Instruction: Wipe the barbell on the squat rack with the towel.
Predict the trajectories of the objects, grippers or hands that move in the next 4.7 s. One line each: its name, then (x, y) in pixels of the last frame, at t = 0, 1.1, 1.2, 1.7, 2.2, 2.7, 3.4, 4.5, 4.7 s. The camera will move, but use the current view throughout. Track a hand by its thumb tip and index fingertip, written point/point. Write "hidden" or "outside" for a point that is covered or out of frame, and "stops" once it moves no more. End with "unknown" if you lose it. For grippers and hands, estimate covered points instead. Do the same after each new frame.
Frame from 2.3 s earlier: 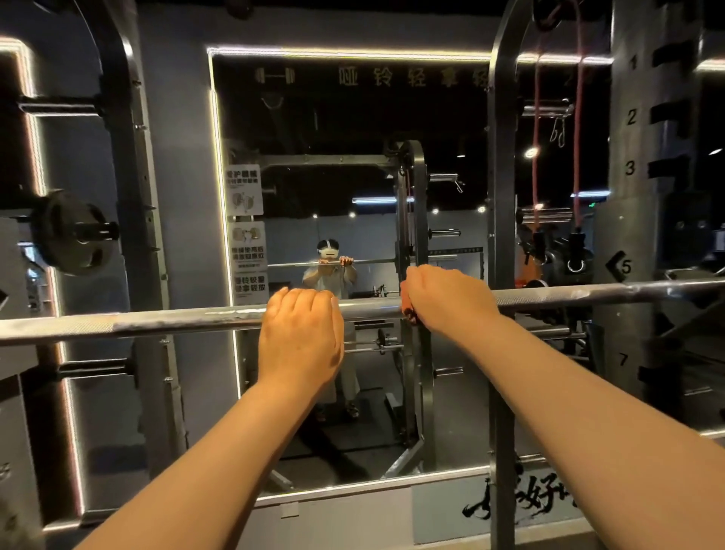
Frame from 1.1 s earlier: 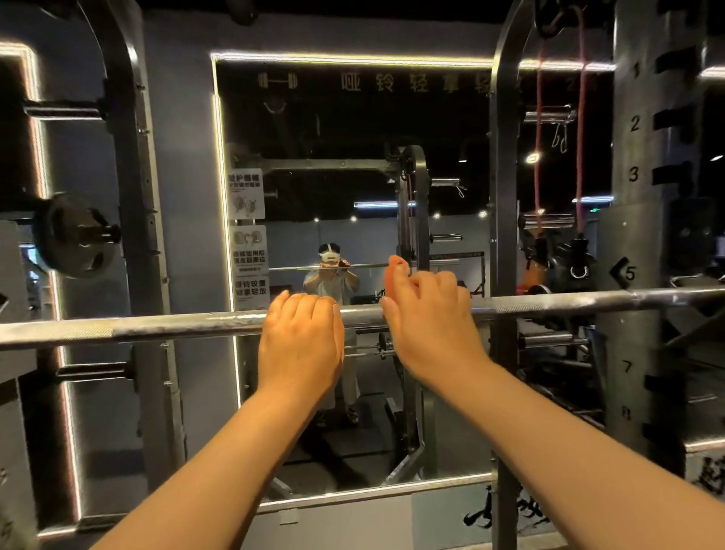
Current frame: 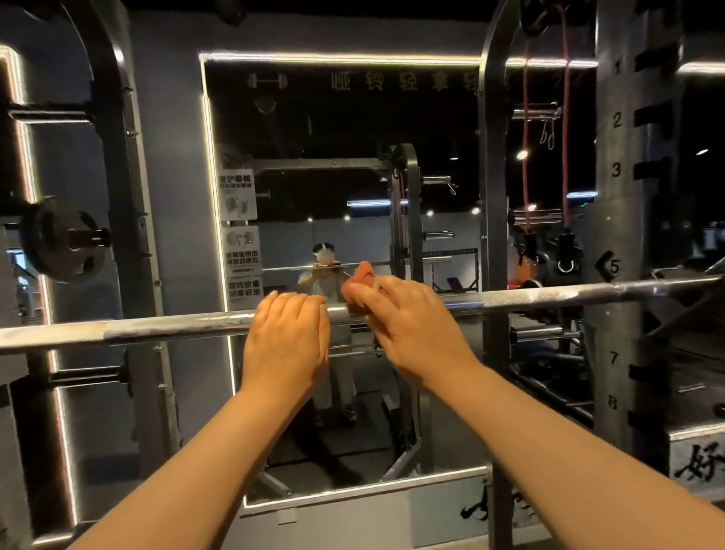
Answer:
small orange towel: (361, 284) (447, 269) (412, 272) (339, 277) (349, 282) (329, 307) (366, 317) (269, 344) (292, 339)
left hand: (321, 309)/(318, 311) (351, 309)/(345, 308) (353, 307)/(346, 307) (310, 304)/(304, 316) (310, 303)/(305, 316) (305, 312)/(303, 310) (269, 313)/(269, 317) (238, 325)/(243, 307) (235, 323)/(241, 307)
right hand: (373, 321)/(360, 286) (425, 282)/(430, 286) (393, 297)/(391, 276) (343, 306)/(326, 283) (356, 335)/(347, 293) (326, 314)/(327, 299) (387, 280)/(375, 300) (273, 306)/(277, 298) (288, 296)/(293, 298)

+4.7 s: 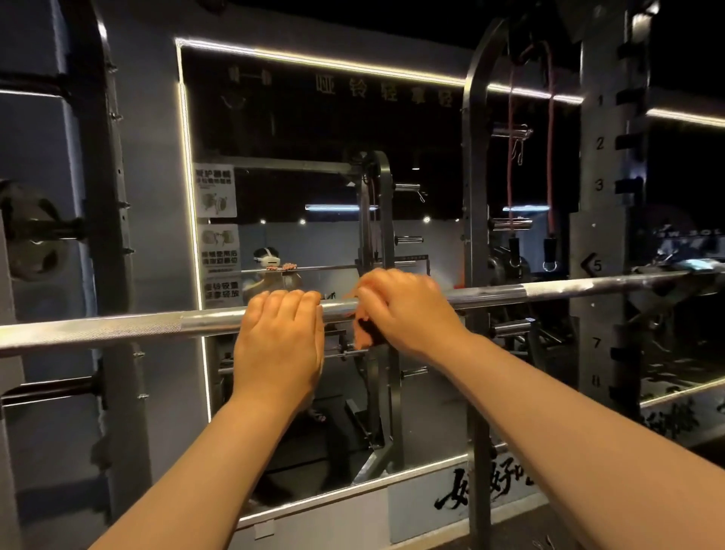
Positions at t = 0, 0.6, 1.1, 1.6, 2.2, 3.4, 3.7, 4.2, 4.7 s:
small orange towel: (365, 329) (433, 314) (475, 305) (511, 304) (510, 303) (525, 288) (572, 287) (561, 294) (565, 286)
left hand: (314, 313)/(308, 300) (315, 308)/(309, 310) (360, 309)/(344, 306) (422, 308)/(409, 299) (485, 296)/(470, 290) (508, 292)/(494, 301) (517, 290)/(500, 302) (512, 289)/(498, 299) (514, 296)/(500, 299)
right hand: (365, 287)/(360, 290) (445, 276)/(438, 285) (487, 270)/(477, 291) (516, 278)/(509, 287) (516, 270)/(509, 280) (538, 279)/(522, 283) (587, 284)/(566, 263) (570, 286)/(553, 278) (581, 264)/(569, 278)

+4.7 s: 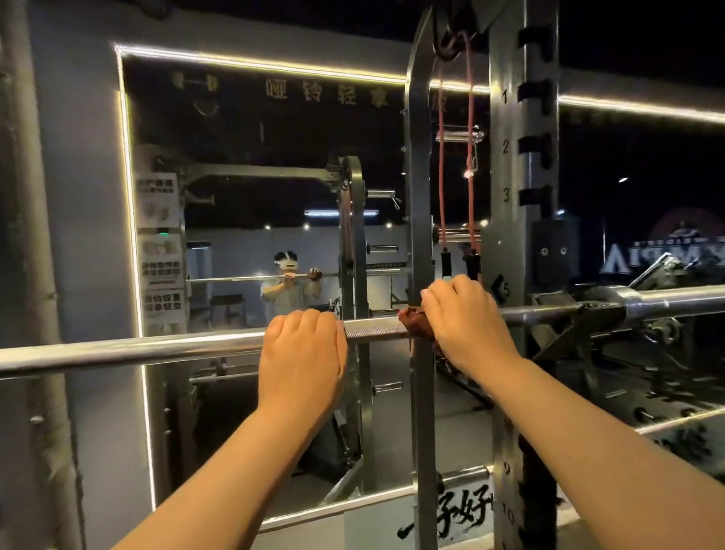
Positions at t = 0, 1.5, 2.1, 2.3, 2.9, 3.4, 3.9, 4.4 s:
small orange towel: (416, 321) (430, 321) (472, 307) (450, 309) (452, 306) (446, 308) (441, 314) (483, 317)
left hand: (339, 334)/(329, 336) (368, 332)/(358, 330) (372, 335)/(363, 335) (374, 325)/(362, 335) (373, 331)/(362, 332) (372, 326)/(361, 334) (375, 330)/(361, 335) (368, 336)/(359, 330)
right hand: (426, 295)/(429, 309) (439, 323)/(427, 306) (480, 314)/(471, 298) (459, 318)/(448, 306) (454, 331)/(447, 314) (445, 328)/(434, 313) (446, 330)/(437, 310) (417, 332)/(408, 320)

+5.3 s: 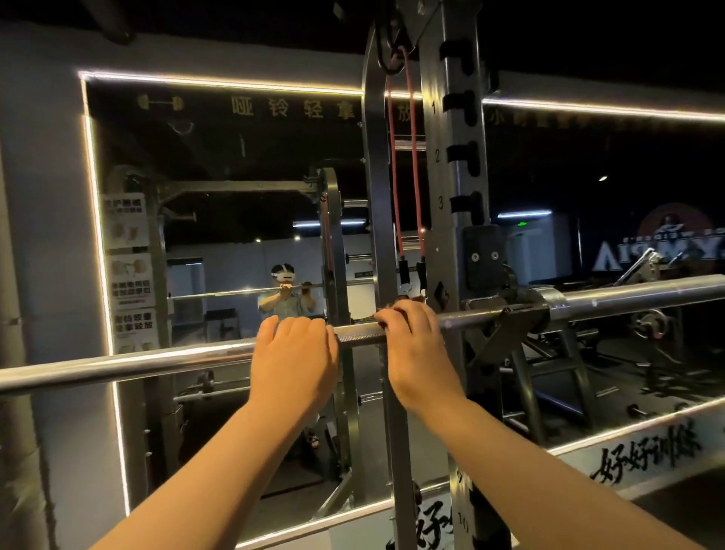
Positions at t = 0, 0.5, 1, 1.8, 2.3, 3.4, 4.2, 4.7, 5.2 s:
small orange towel: (391, 311) (422, 311) (431, 311) (423, 315) (423, 313) (422, 315) (368, 319) (335, 322) (290, 323)
left hand: (331, 331)/(321, 342) (337, 346)/(326, 350) (337, 337)/(326, 348) (341, 334)/(326, 344) (335, 328)/(328, 344) (341, 330)/(329, 346) (306, 355)/(301, 335) (265, 355)/(259, 344) (226, 343)/(222, 354)
right hand: (390, 339)/(381, 315) (417, 349)/(413, 321) (432, 339)/(424, 318) (425, 292)/(422, 302) (431, 289)/(426, 297) (433, 294)/(428, 306) (368, 328)/(356, 317) (329, 328)/(324, 303) (253, 343)/(245, 321)

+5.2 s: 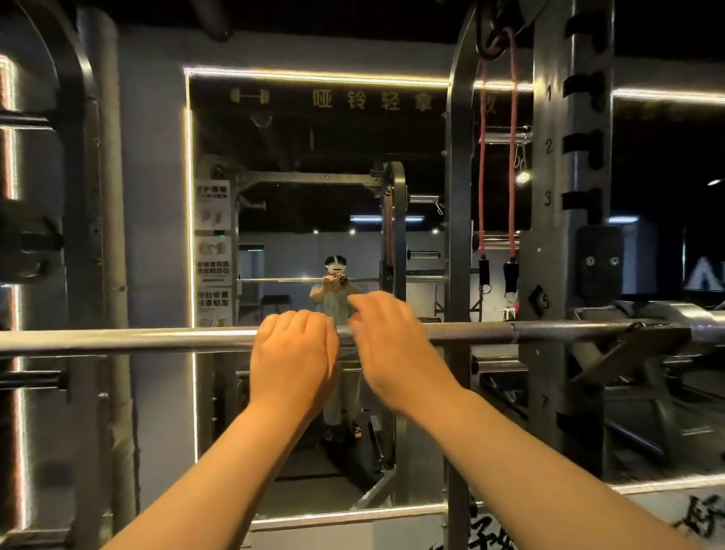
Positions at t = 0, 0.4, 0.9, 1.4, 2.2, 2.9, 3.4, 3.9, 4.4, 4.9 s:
small orange towel: (389, 315) (352, 312) (416, 315) (530, 314) (565, 328) (684, 307) (713, 304) (701, 309) (702, 307) (718, 344)
left hand: (325, 327)/(320, 338) (330, 331)/(321, 339) (326, 326)/(320, 338) (378, 379)/(373, 337) (509, 364)/(500, 328) (721, 308)/(691, 283) (699, 337)/(686, 301) (720, 320)/(696, 298) (724, 327)/(713, 297) (648, 368)/(652, 331)
right hand: (354, 330)/(345, 308) (359, 310)/(354, 306) (422, 313)/(419, 302) (539, 319)/(536, 298) (583, 353)/(568, 302) (689, 298)/(677, 290) outside/(720, 298) (718, 315)/(690, 305) (709, 320)/(682, 308) (722, 326)/(700, 306)

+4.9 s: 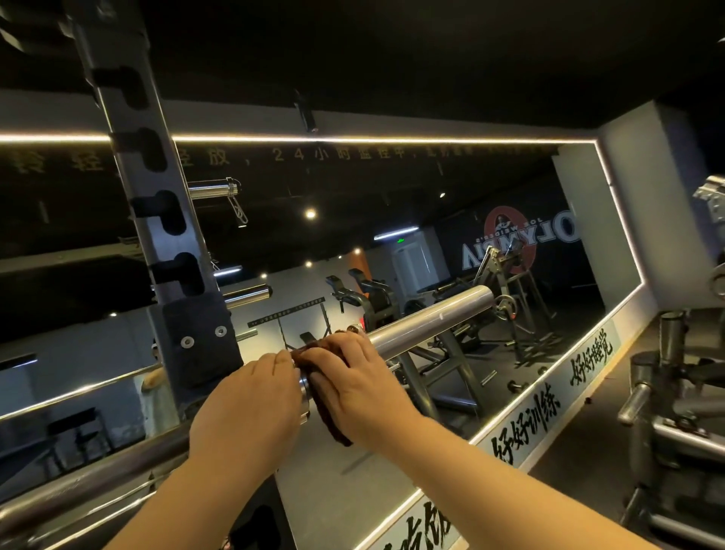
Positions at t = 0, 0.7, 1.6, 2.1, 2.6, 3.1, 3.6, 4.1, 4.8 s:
small orange towel: (322, 391) (328, 344) (355, 363) (319, 378) (307, 373) (350, 358) (336, 371) (362, 341) (364, 376)
left hand: (283, 438)/(277, 394) (308, 389)/(301, 360) (307, 377)/(300, 356) (290, 374)/(286, 373) (281, 374)/(282, 373) (300, 377)/(294, 360) (300, 372)/(288, 362) (318, 373)/(312, 357) (338, 361)/(329, 352)
right hand: (316, 373)/(308, 353) (330, 349)/(324, 343) (359, 333)/(353, 325) (307, 346)/(302, 342) (312, 357)/(303, 337) (351, 334)/(351, 321) (333, 345)/(327, 337) (363, 336)/(355, 329) (357, 353)/(348, 337)

